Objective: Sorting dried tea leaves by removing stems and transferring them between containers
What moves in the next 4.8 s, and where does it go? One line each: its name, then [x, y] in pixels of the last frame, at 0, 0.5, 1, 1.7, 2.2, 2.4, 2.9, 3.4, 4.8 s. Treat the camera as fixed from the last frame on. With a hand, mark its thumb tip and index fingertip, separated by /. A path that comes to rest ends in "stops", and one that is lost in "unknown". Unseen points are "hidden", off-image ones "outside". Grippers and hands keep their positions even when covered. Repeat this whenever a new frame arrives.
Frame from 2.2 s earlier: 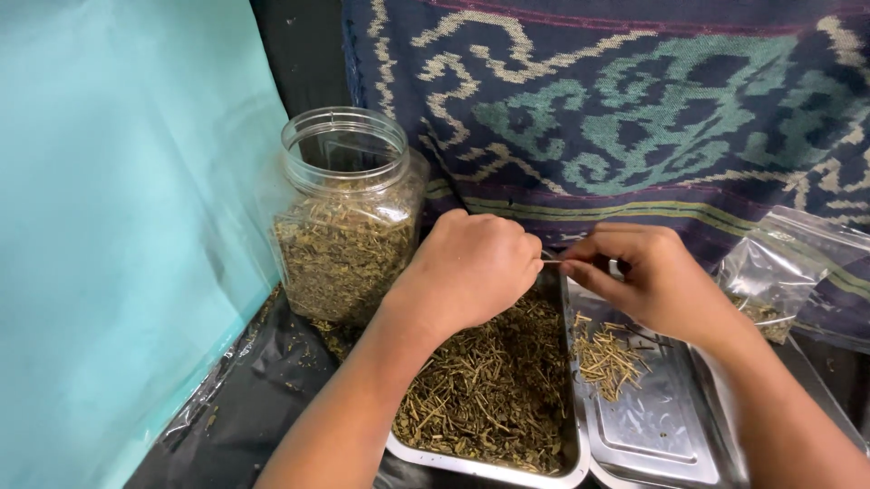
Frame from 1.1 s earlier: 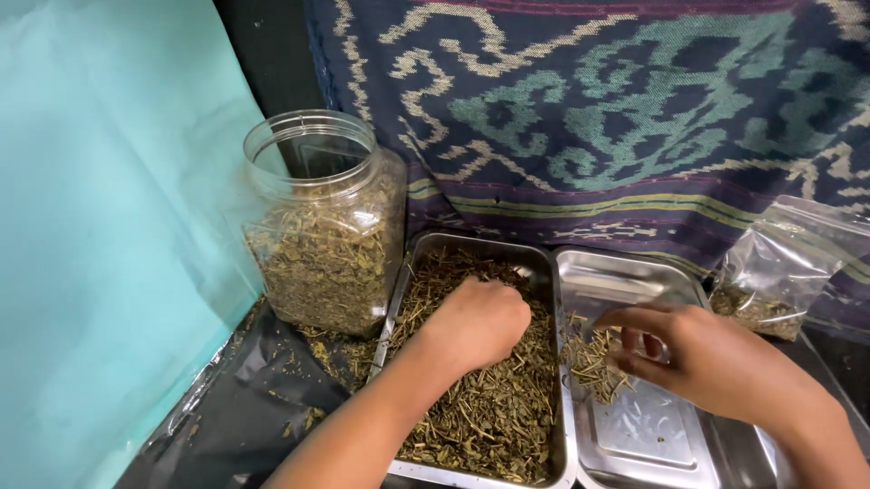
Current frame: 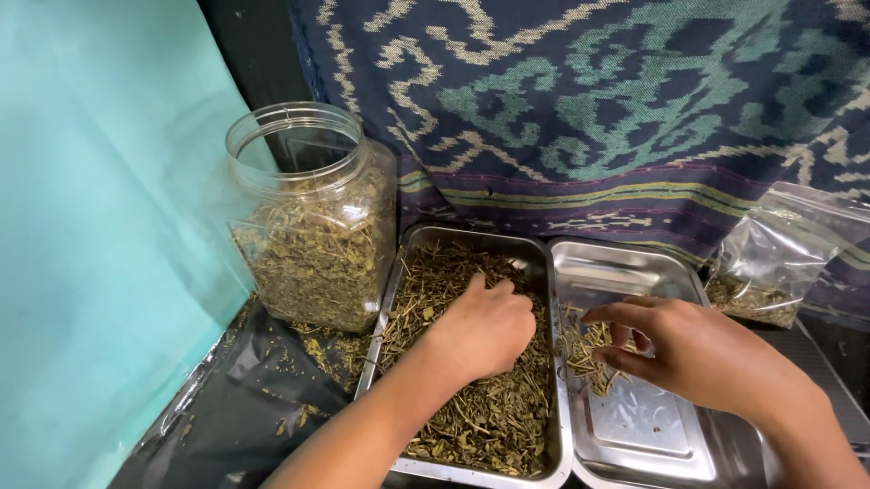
pinch of dried tea leaves: hidden hidden [492, 214] [329, 117] hidden hidden hidden hidden hidden
left hand: [496, 340]/[504, 349] [494, 321]/[499, 352] [495, 231]/[497, 211] [347, 117]/[337, 112] [297, 125]/[302, 142] [337, 119]/[336, 110] [497, 230]/[498, 208] [506, 254]/[503, 232] [495, 355]/[487, 336]
right hand: [600, 358]/[586, 327] [601, 356]/[587, 327] [601, 354]/[590, 325] [602, 357]/[591, 323] [601, 358]/[591, 323] [602, 358]/[592, 323] [570, 348]/[555, 323] [499, 281]/[514, 279] [619, 339]/[605, 312]

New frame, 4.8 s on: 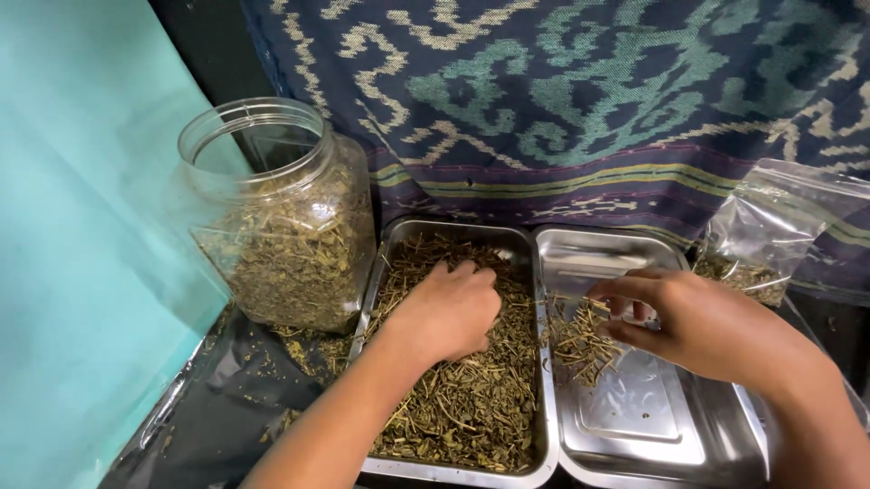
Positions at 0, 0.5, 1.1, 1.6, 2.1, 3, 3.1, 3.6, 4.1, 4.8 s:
pinch of dried tea leaves: hidden hidden hidden hidden hidden hidden hidden hidden [504, 247] [285, 120]
left hand: [479, 352]/[471, 332] [462, 330]/[481, 357] [469, 332]/[474, 348] [465, 345]/[477, 360] [486, 345]/[485, 369] [490, 347]/[494, 354] [493, 348]/[500, 350] [495, 335]/[483, 357] [499, 264]/[496, 254] [283, 137]/[260, 137]

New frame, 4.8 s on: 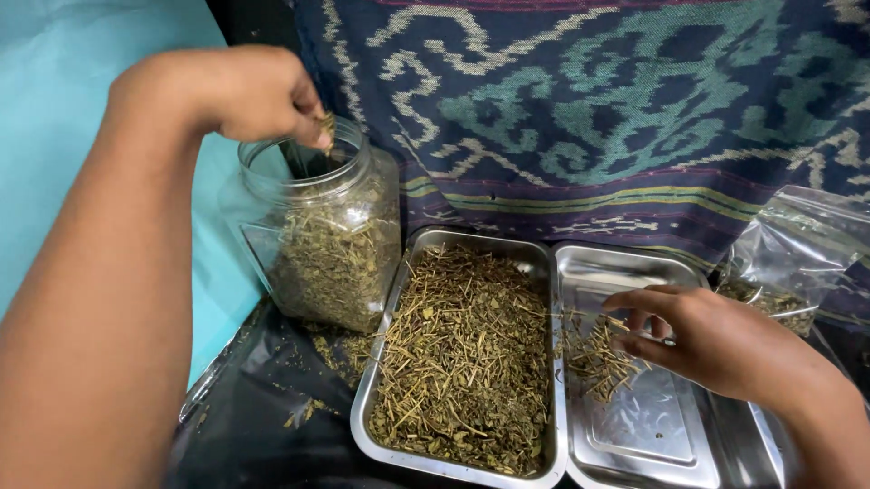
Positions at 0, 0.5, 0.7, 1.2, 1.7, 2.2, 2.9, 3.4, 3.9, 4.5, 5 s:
pinch of dried tea leaves: [328, 132] [316, 163] hidden hidden hidden hidden hidden hidden hidden hidden hidden
left hand: [325, 147]/[304, 147] [296, 157]/[321, 161] [311, 137]/[322, 134] [505, 295]/[524, 253] [472, 272]/[487, 250] [470, 277]/[472, 262] [471, 277]/[468, 268] [474, 283]/[478, 247] [475, 280]/[478, 244] [478, 284]/[479, 250] [480, 285]/[484, 243]
right hand: [618, 346]/[607, 317] [617, 346]/[607, 315] [617, 345]/[605, 318] [615, 350]/[597, 314] [529, 298]/[514, 280] [470, 268]/[472, 274] [499, 269]/[485, 273] [492, 302]/[502, 302] [575, 309]/[577, 317] [515, 304]/[504, 287] [520, 305]/[513, 296]

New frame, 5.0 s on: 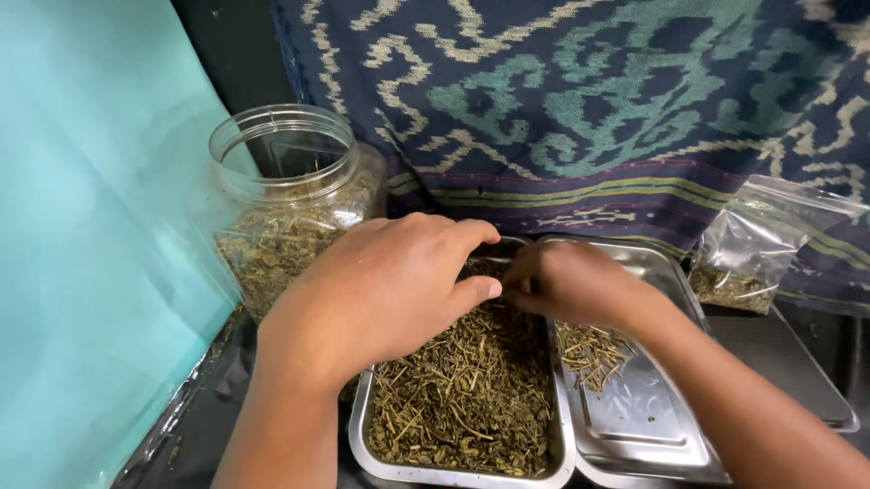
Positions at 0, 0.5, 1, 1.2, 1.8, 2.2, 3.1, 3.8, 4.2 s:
pinch of tea stems: hidden [541, 277] [609, 301] [612, 300] hidden hidden hidden hidden hidden
left hand: [494, 286]/[489, 241] [493, 285]/[482, 262] [490, 286]/[483, 248] [490, 285]/[480, 258] [490, 286]/[474, 265] [489, 285]/[462, 279] [486, 281]/[457, 279] stops
right hand: [514, 302]/[505, 293] [558, 284]/[547, 287] [617, 304]/[635, 319] [624, 300]/[628, 316] [564, 292]/[554, 285] [493, 296]/[479, 285] [536, 292]/[512, 274] [483, 290]/[471, 279] [498, 289]/[491, 279]

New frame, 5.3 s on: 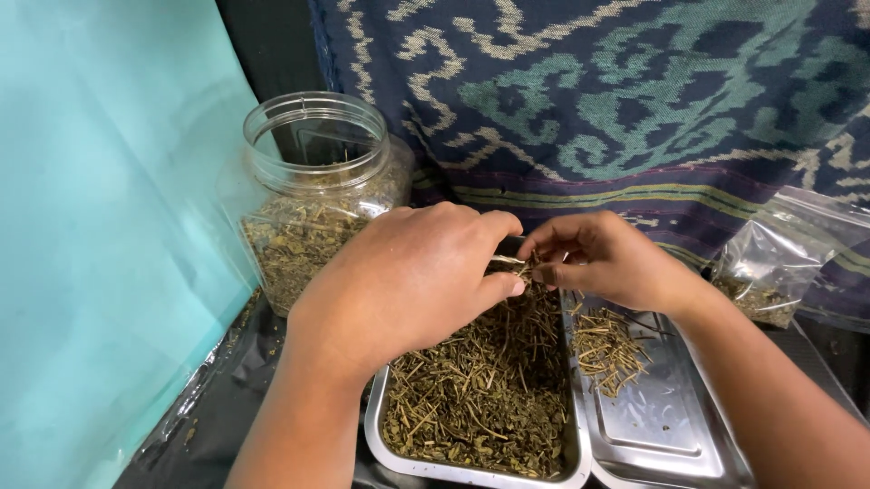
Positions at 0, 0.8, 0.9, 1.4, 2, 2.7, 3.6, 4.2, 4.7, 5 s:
pinch of tea stems: [527, 270] [617, 293] [630, 308] hidden hidden hidden hidden hidden hidden hidden
left hand: [517, 283]/[492, 269] [514, 285]/[490, 272] [515, 284]/[498, 262] [512, 286]/[495, 268] [515, 288]/[496, 261] [515, 285]/[491, 272] [521, 289]/[514, 251] [477, 292]/[486, 309] [483, 303]/[483, 323] [510, 263]/[501, 283]
right hand: [539, 277]/[517, 263] [626, 288]/[603, 290] [637, 308]/[611, 297] [549, 329]/[526, 303] [511, 330]/[506, 309] [573, 303]/[557, 309] [544, 339]/[561, 340] [657, 356]/[636, 310] [666, 351]/[649, 303] [662, 348]/[643, 300]

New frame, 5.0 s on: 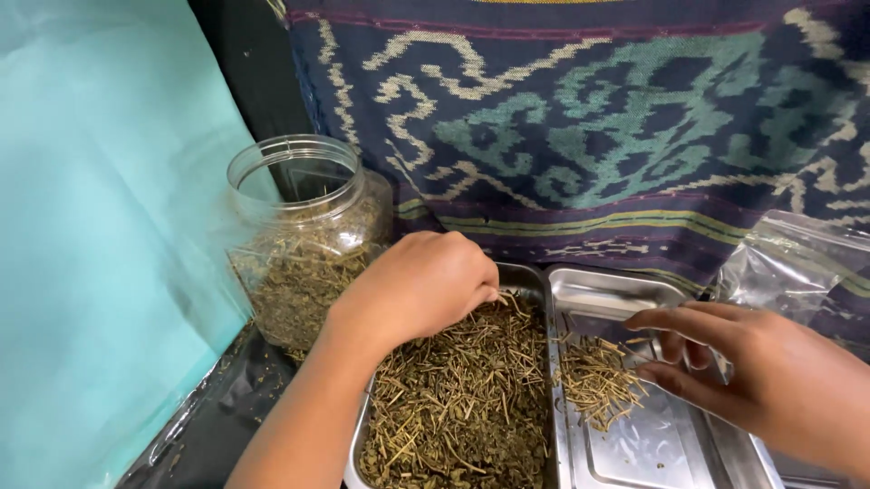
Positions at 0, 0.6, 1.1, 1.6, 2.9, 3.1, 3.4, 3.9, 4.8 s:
pinch of dried tea leaves: [500, 295] [397, 162] hidden hidden hidden hidden hidden hidden hidden
left hand: [486, 291]/[478, 311] [384, 159]/[386, 163] [330, 127]/[339, 113] [477, 273]/[480, 242] [485, 414]/[476, 453] [488, 420]/[465, 429] [510, 408]/[472, 411] [509, 371]/[473, 378] [463, 420]/[462, 428]
right hand: [646, 378]/[627, 327] [652, 374]/[632, 318] [649, 374]/[631, 319] [613, 389]/[596, 340] [626, 388]/[605, 337] stops

